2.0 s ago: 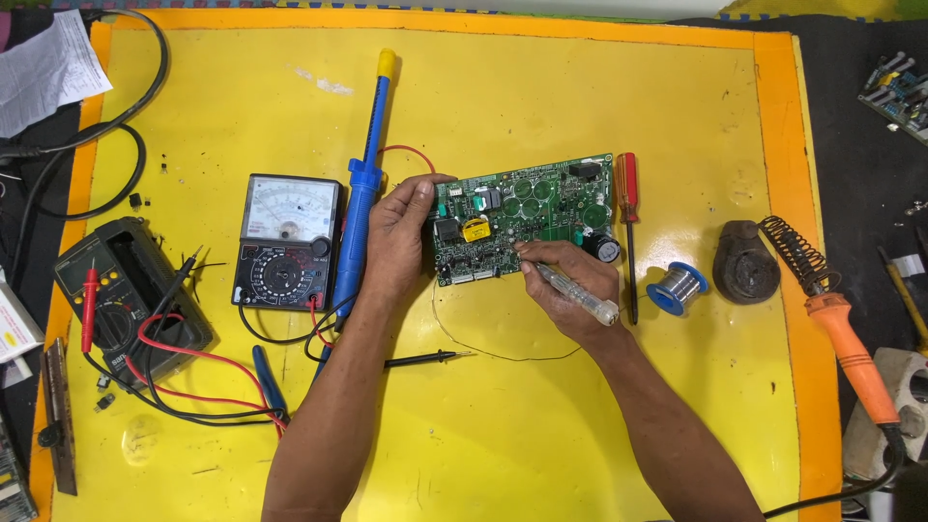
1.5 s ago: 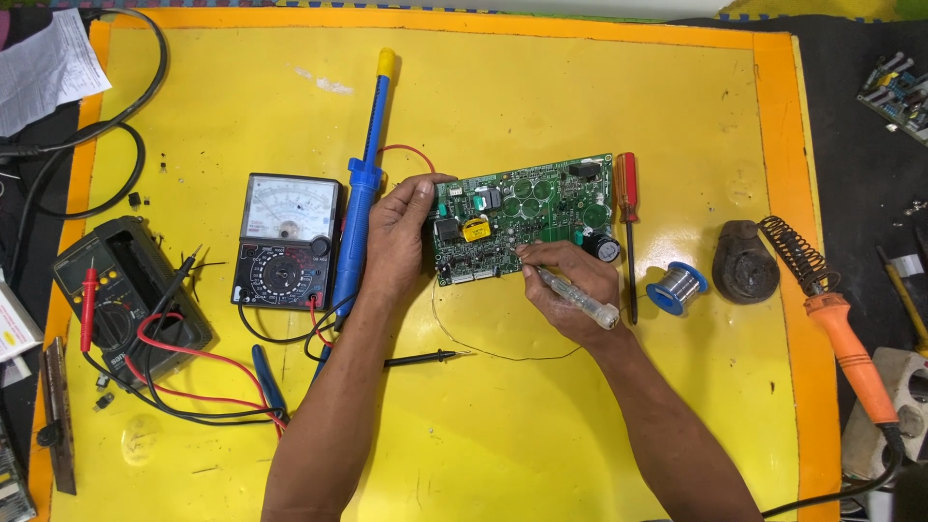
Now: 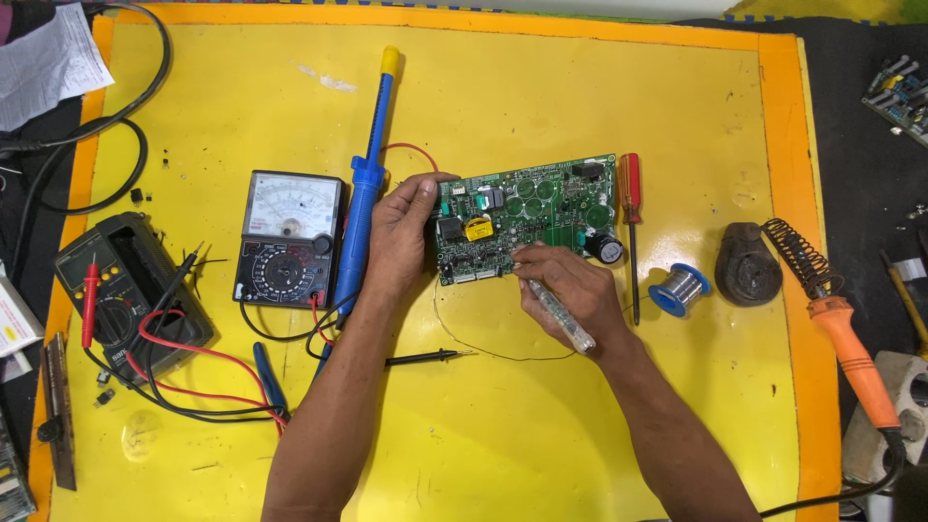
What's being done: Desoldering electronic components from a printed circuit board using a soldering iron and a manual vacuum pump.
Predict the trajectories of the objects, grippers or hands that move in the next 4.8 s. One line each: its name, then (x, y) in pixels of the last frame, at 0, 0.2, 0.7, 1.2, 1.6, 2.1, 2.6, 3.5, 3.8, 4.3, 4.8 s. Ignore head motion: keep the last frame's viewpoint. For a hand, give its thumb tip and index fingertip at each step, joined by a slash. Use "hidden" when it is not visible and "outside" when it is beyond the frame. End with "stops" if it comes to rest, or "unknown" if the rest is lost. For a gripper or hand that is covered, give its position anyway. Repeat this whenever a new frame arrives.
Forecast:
green printed circuit board: (526, 218) (527, 217) (527, 217) (525, 217) (522, 218) (517, 219) (513, 219) (512, 220) (511, 222) (513, 213) (507, 213)
clear-handled tester screwdriver: (555, 309) (556, 310) (564, 296) (554, 299) (604, 279) (589, 273) (575, 290) (576, 281) (597, 276) (609, 275) (587, 280)
left hand: (438, 179)/(458, 176) (437, 180)/(457, 174) (436, 179)/(456, 174) (437, 178)/(457, 173) (483, 215)/(455, 167) (497, 245)/(499, 237) (494, 243)/(498, 236) (487, 254)/(482, 206) (495, 264)/(462, 189) (477, 257)/(465, 160) (473, 218)/(453, 165)
right hand: (519, 279)/(519, 277) (520, 279)/(517, 278) (519, 274)/(516, 271) (508, 277)/(507, 274) (559, 249)/(557, 236) (549, 239)/(554, 229) (527, 268)/(529, 261) (540, 257)/(542, 242) (570, 235)/(569, 224) (575, 234)/(574, 224) (546, 245)/(551, 239)

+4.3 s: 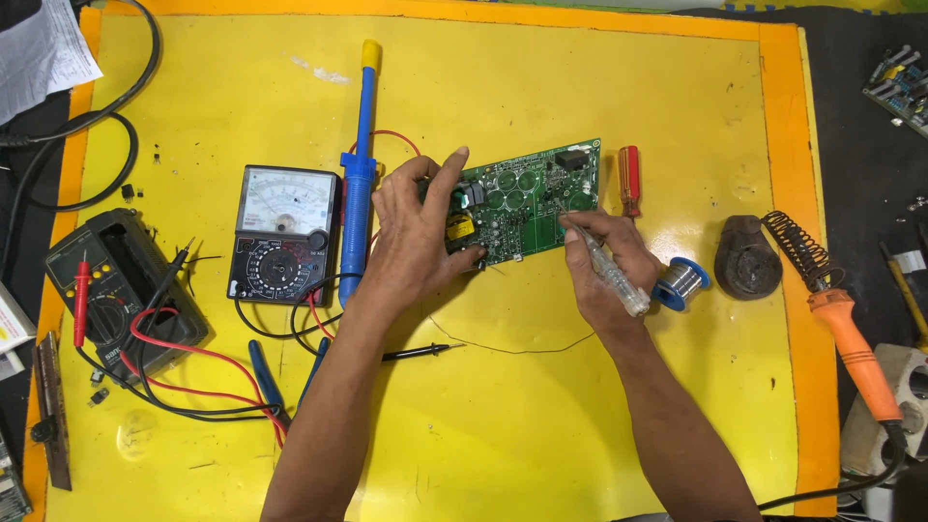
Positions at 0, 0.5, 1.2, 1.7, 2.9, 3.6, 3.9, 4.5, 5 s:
clear-handled tester screwdriver: (608, 270) (586, 274) (591, 274) (582, 270) (545, 285) stops
left hand: (474, 252)/(461, 154) (470, 213)/(449, 159) (466, 210)/(447, 161) (467, 209)/(448, 160) (461, 198)/(452, 161) stops
right hand: (573, 229)/(573, 218) (544, 239)/(549, 234) (546, 237)/(548, 230) (541, 235)/(542, 228) (504, 253)/(501, 244) (511, 258)/(508, 254) (509, 262)/(504, 257) stops

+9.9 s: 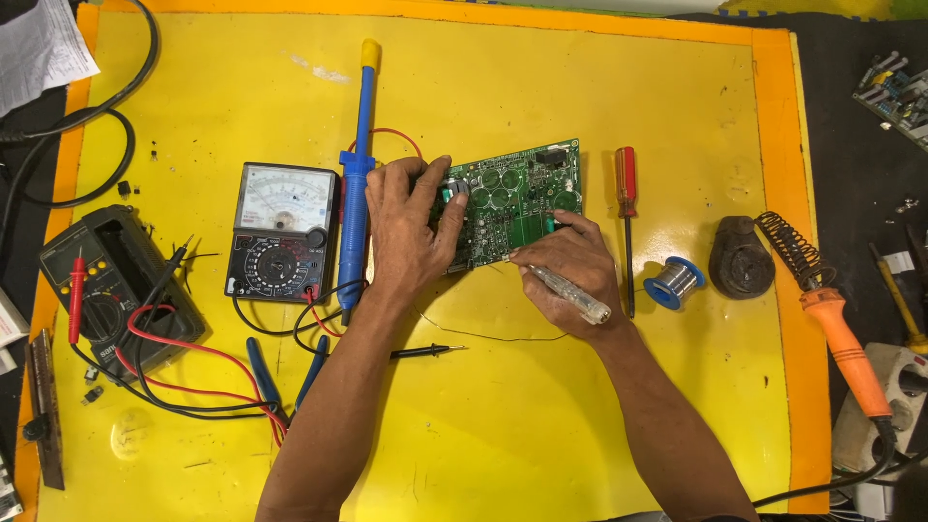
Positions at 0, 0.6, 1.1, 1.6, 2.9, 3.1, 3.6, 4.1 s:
clear-handled tester screwdriver: (564, 289) (559, 291) (559, 289) (559, 291) (537, 299) stops
left hand: (460, 195)/(449, 161) (460, 195)/(449, 162) (461, 197)/(448, 162) (433, 190)/(442, 151) (410, 195)/(446, 159) stops
right hand: (522, 267)/(515, 266) (519, 273)/(510, 272) (518, 270)/(510, 271) (517, 270)/(508, 267) (499, 274)/(487, 271) stops

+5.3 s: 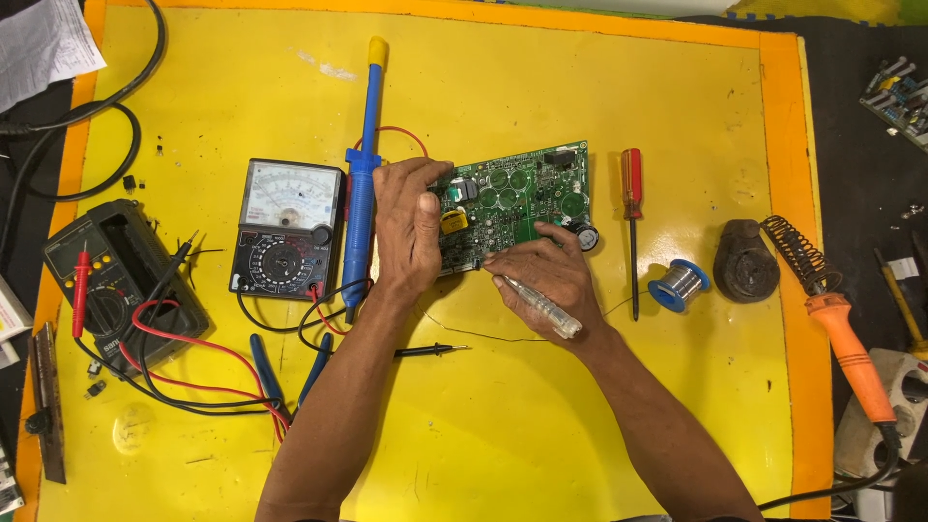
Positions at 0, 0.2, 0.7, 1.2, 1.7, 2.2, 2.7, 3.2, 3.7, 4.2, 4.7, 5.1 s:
green printed circuit board: (508, 207) (509, 206) (509, 206) (509, 207) (509, 206) (506, 206) (502, 212) (537, 187) (519, 188) (525, 197) stops
clear-handled tester screwdriver: (535, 300) (538, 299) (537, 301) (535, 298) (535, 299) (532, 299) (610, 253) (634, 233) (636, 237) (618, 232) (598, 271) (562, 312)
left hand: (418, 195)/(454, 159) (418, 197)/(454, 161) (421, 196)/(454, 161) (419, 202)/(453, 161) (418, 197)/(454, 160) (415, 192)/(451, 159) (455, 185)/(449, 171) (469, 199)/(468, 163) (455, 204)/(464, 197) (420, 221)/(409, 212) (401, 217)/(388, 209) (420, 187)/(425, 188)
right hand: (496, 277)/(487, 271) (497, 275)/(490, 268) (496, 275)/(489, 269) (495, 275)/(488, 267) (496, 276)/(488, 267) (494, 276)/(489, 268) (590, 219)/(590, 199) (600, 213)/(629, 182) (605, 214)/(631, 185) (608, 241)/(626, 190) (582, 242)/(576, 225) (521, 293)/(503, 290)

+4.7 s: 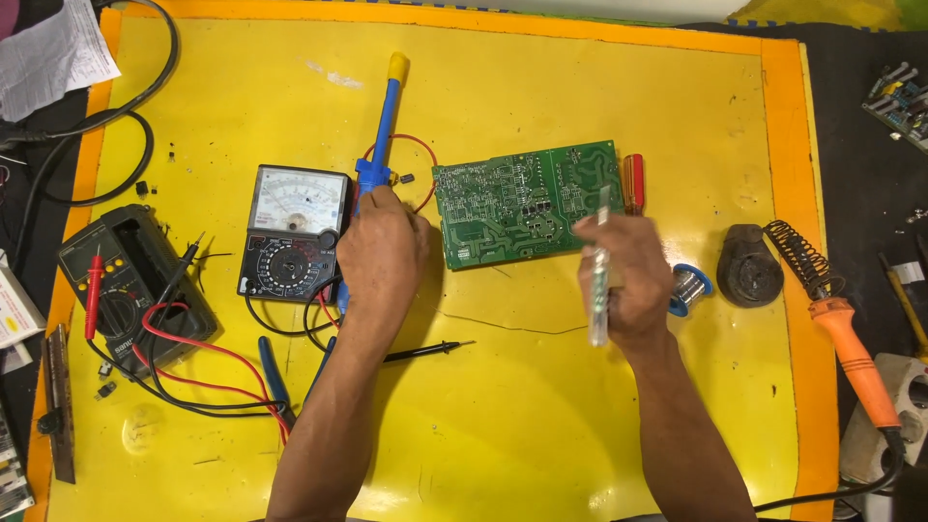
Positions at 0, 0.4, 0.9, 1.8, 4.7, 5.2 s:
clear-handled tester screwdriver: (600, 276) (564, 316) (479, 330) stops
orange soldering iron: (847, 344) (847, 344) (847, 344) (847, 344) hidden (675, 222)
left hand: (406, 222)/(393, 214) (425, 192)/(429, 193) (376, 167)/(373, 167) (496, 221)/(491, 220) (503, 224)/(500, 222) (503, 226)/(499, 224)
right hand: (585, 246)/(578, 230) (524, 297)/(506, 294) (471, 315)/(438, 290) (831, 395)/(837, 385) unknown

